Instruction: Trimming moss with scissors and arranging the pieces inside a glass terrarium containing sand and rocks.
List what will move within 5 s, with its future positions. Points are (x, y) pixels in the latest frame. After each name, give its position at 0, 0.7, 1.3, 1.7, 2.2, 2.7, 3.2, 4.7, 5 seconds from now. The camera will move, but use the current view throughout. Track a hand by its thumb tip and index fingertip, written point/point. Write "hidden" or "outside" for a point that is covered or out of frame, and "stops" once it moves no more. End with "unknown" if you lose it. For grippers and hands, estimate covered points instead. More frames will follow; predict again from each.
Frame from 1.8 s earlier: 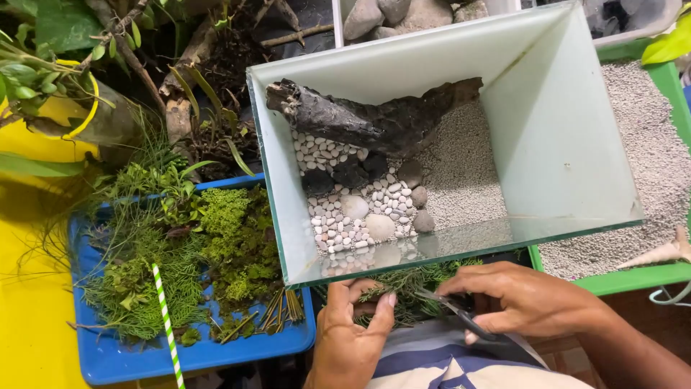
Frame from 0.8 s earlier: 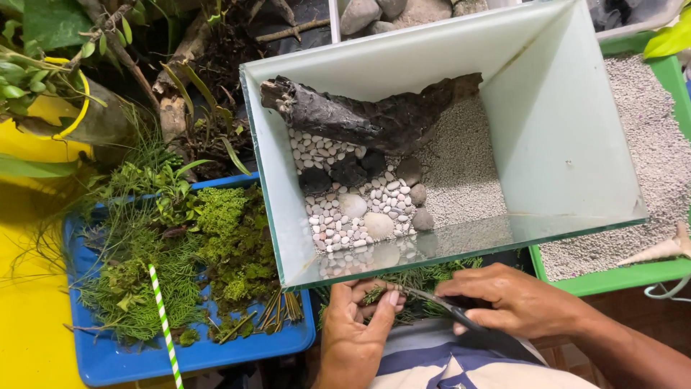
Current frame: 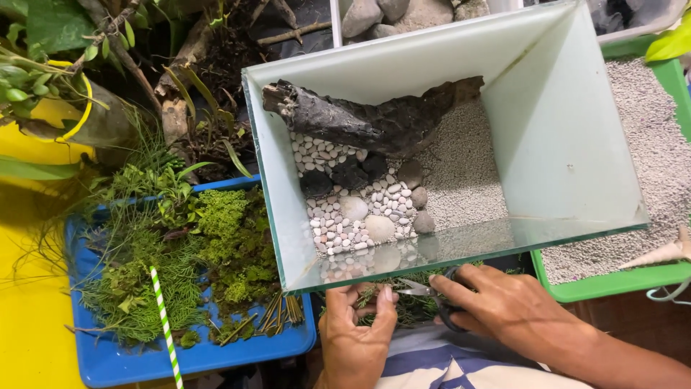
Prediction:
black-handled scissors: (436, 298) (438, 290) (434, 289) (434, 288) (433, 291) (453, 306) (455, 308) (456, 292) (451, 284)
small green moss sprig: (376, 289) (374, 289) (377, 288) (377, 289) (379, 288) (401, 289) (408, 296) (418, 298) (444, 315)
left hand: (390, 295)/(368, 282) (387, 293)/(369, 281) (388, 292)/(371, 280) (388, 294)/(370, 277) (387, 292)/(374, 281) (394, 304)/(383, 286) (397, 308)/(386, 284) (408, 311)/(396, 281) (440, 328)/(434, 291)
right hand: (454, 312)/(437, 280) (460, 305)/(444, 276) (451, 298)/(441, 276) (455, 295)/(439, 277) (459, 304)/(441, 278) (463, 318)/(438, 290) (465, 316)/(438, 292) (461, 291)/(473, 285) (477, 338)/(461, 292)

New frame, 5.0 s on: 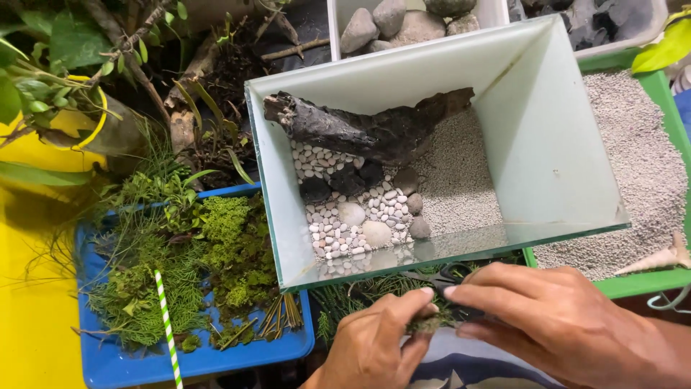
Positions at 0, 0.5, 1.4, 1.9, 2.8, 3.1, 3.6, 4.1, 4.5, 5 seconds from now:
metal tweezers: hidden hidden hidden (471, 293) (433, 158) (414, 143) (390, 179) (385, 185) (390, 184) (392, 184)
small green moss sprig: (434, 313) (414, 275) (372, 194) (369, 192) (374, 193) stops
left hand: (432, 327)/(424, 289) (404, 324)/(415, 302) (348, 227)/(352, 200) (346, 213)/(353, 172) (347, 201)/(355, 147) (350, 200)/(357, 141) (351, 198)/(360, 142) (355, 202)/(362, 146) stops
right hand: (466, 335)/(450, 291) (496, 319)/(470, 287) (495, 274)/(511, 274) (501, 311)/(519, 307) (471, 157)/(470, 147) (444, 143)/(489, 130) (421, 175)/(449, 171) (416, 180)/(445, 178) (443, 173)/(445, 181) (425, 180)/(446, 179)

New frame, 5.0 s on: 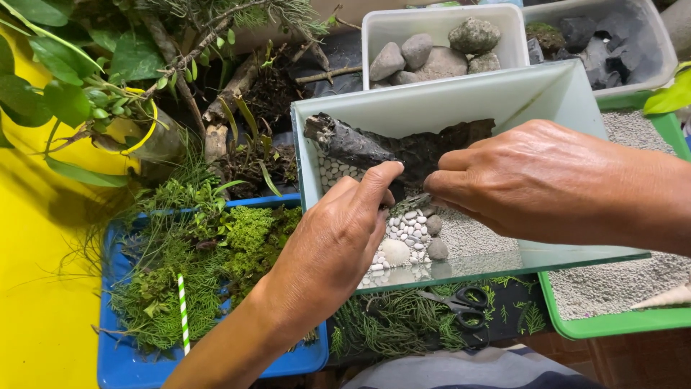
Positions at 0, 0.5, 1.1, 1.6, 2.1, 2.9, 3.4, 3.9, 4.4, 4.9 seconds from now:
small green moss sprig: (403, 205) (402, 206) (382, 210) (379, 215) (377, 214) (378, 220) (383, 221) (379, 223) (383, 232) hidden
left hand: (383, 212)/(400, 167) (383, 212)/(398, 167) (349, 257)/(344, 230) (328, 307)/(319, 280) (335, 313)/(326, 287) (335, 312)/(327, 292) (341, 313)/(333, 294) (341, 312)/(336, 293) (366, 258)/(368, 261) (371, 233)/(391, 228)
right hand: (450, 200)/(471, 200) (461, 199)/(470, 203) (437, 216)/(445, 220) (435, 220)/(423, 220) (430, 220)/(421, 225) (436, 226)/(417, 222) (435, 230)/(426, 233) (431, 231)/(416, 230) (426, 225)/(424, 233) (423, 226)/(434, 233)

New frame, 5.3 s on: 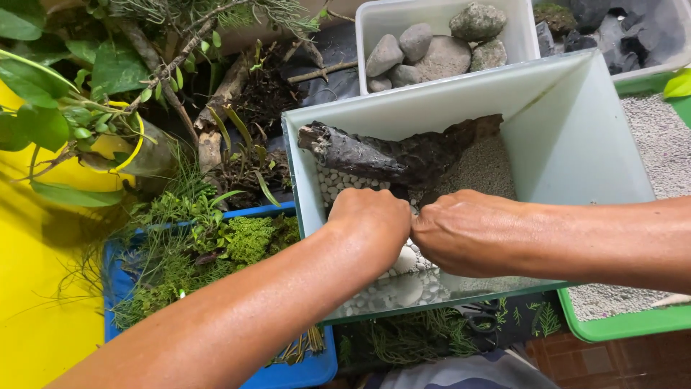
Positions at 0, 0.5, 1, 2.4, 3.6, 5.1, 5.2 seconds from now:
left hand: (376, 230)/(385, 233) (369, 234)/(380, 237) (360, 236)/(373, 236) (375, 233)/(382, 235) stops
right hand: (422, 235)/(445, 247) (426, 222)/(430, 219) (430, 224)/(425, 214) (430, 241)/(448, 235) (421, 228)/(437, 236) (420, 222)/(435, 231) (422, 222)/(433, 228)

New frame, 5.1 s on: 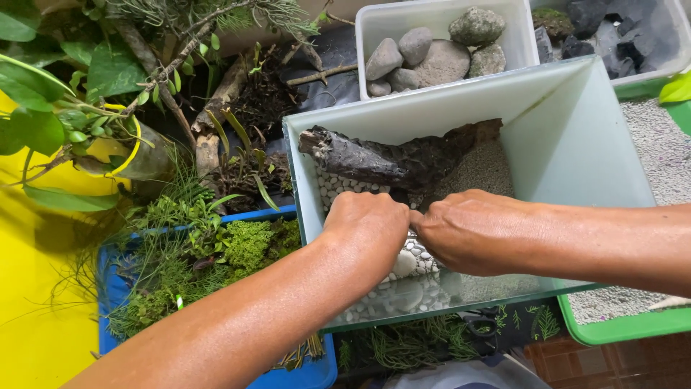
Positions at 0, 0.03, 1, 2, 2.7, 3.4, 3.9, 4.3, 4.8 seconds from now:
black-handled scissors: (475, 321) (475, 321) (475, 321) (475, 321) (475, 321) (475, 321) (467, 316) (468, 323) (508, 352)
metal tweezers: hidden hidden hidden hidden (509, 304) (488, 296) (495, 298) (501, 301) (509, 304)
right hand: (420, 226)/(434, 235) (422, 227)/(433, 233) (435, 217)/(444, 224) (608, 288)/(591, 245) (529, 316)/(527, 299) (504, 304)/(502, 283) (482, 330)/(475, 298) (490, 331)/(465, 290) (518, 362)/(488, 325)

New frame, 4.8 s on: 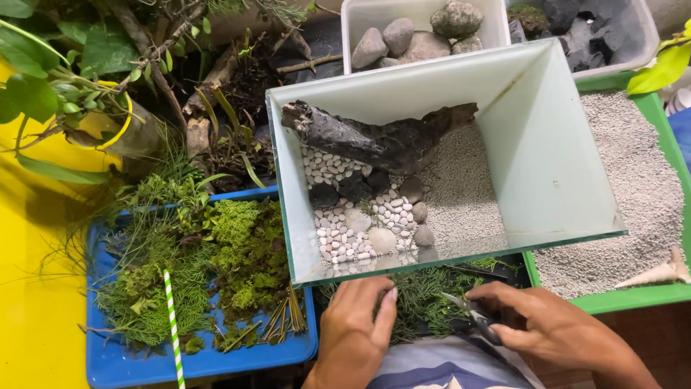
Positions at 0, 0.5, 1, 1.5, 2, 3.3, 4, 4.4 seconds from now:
black-handled scissors: (476, 316) (466, 331) (466, 338) (467, 332) (469, 335) (478, 334) stops
thin green moss sprig: (397, 287) (407, 303) (421, 313) (419, 310) (421, 309) (419, 298) (432, 310) (435, 314)
left hand: (394, 297)/(393, 283) (396, 311)/(397, 311) (409, 313)/(412, 317) (407, 310)/(410, 312) (408, 310)/(412, 312) (401, 306)/(403, 303) (414, 319)/(419, 309) (416, 321)/(421, 314)
right hand: (491, 334)/(464, 300) (479, 349)/(446, 307) (483, 350)/(449, 315) (481, 342)/(448, 312) (482, 347)/(447, 315) (474, 360)/(445, 311) (480, 364)/(442, 311) (482, 363)/(451, 317)

